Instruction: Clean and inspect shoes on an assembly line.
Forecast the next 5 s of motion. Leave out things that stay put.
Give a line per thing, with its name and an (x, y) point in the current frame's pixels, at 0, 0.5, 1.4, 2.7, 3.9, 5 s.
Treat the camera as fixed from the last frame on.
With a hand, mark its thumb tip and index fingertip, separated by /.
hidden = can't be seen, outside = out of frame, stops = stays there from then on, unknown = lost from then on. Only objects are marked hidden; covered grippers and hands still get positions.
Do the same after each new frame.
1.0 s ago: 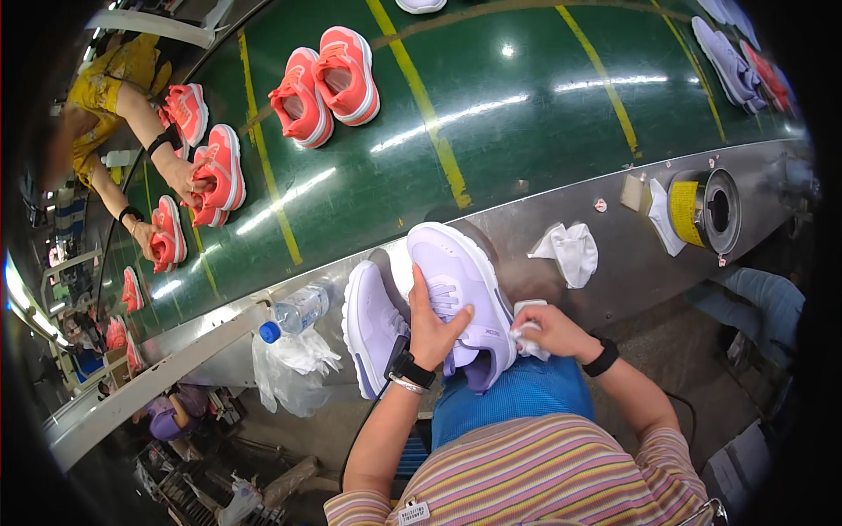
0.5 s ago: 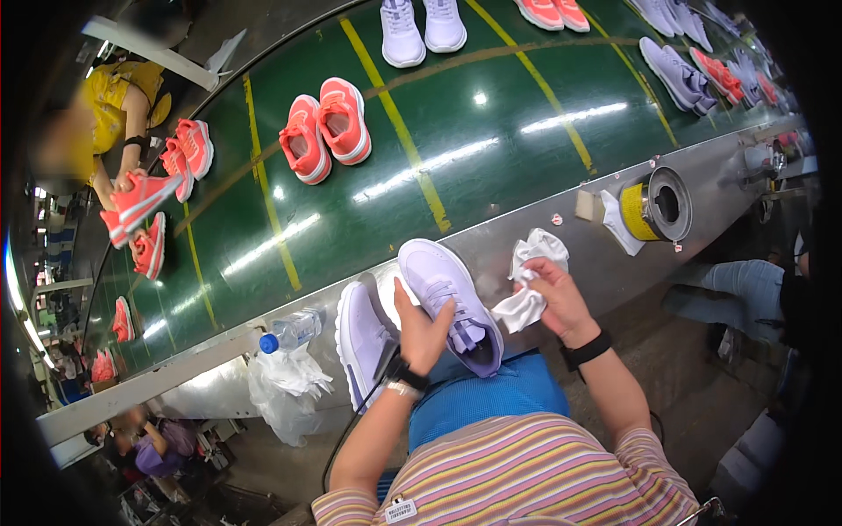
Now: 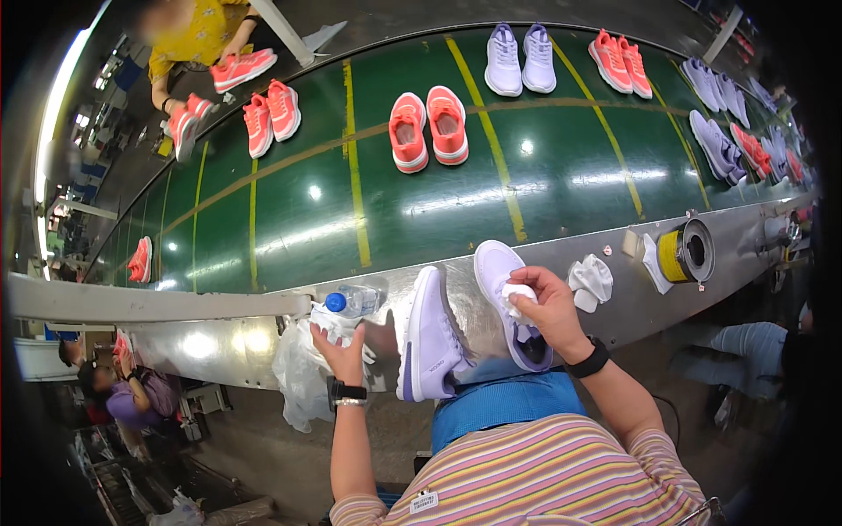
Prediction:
lavender sneaker: (510, 305) (505, 309) (509, 295) (492, 315) (486, 328) (489, 325)
small white cleaning cloth: (518, 300) (497, 305) (434, 288) (522, 287) (522, 291) hidden
clear plastic bottle with blue cap: (354, 302) (347, 300) (356, 285) (336, 309) stops
left hand: (359, 329)/(312, 322) (369, 299)/(336, 284) (368, 296)/(366, 261) (468, 315)/(430, 290) (497, 318)/(457, 285) (498, 319)/(452, 283)
right hand: (512, 296)/(508, 282) (487, 303)/(484, 294) (422, 288)/(419, 284) (518, 287)/(515, 281) stops

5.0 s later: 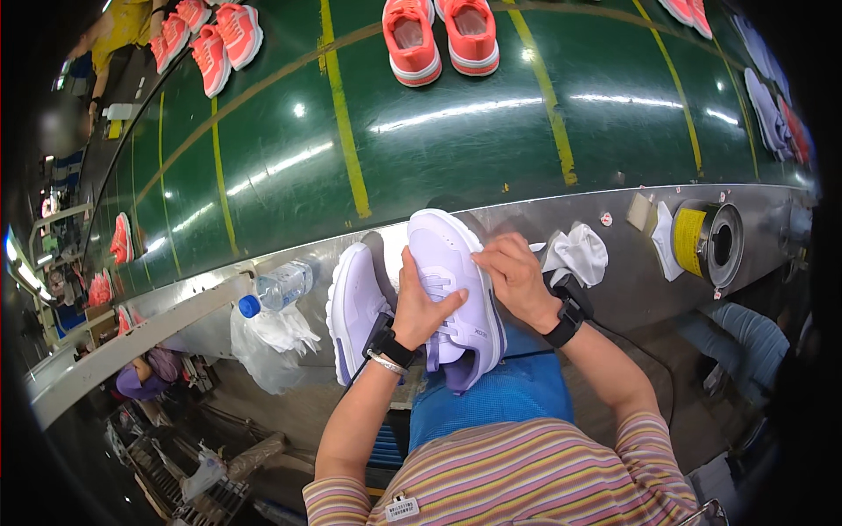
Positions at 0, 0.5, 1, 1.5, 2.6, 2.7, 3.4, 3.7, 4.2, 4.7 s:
small white cleaning cloth: hidden (496, 276) (476, 226) (494, 270) (491, 285) (491, 290) (488, 286) (492, 288) (488, 285) (485, 280)
right hand: (487, 262)/(478, 258) (484, 275)/(485, 268) (465, 227)/(465, 223) (488, 285)/(484, 281) (475, 275)/(483, 271) (476, 279)/(483, 276) (474, 273)/(479, 275) (478, 277)/(482, 272) (476, 272)/(478, 273) (473, 267)/(476, 268)

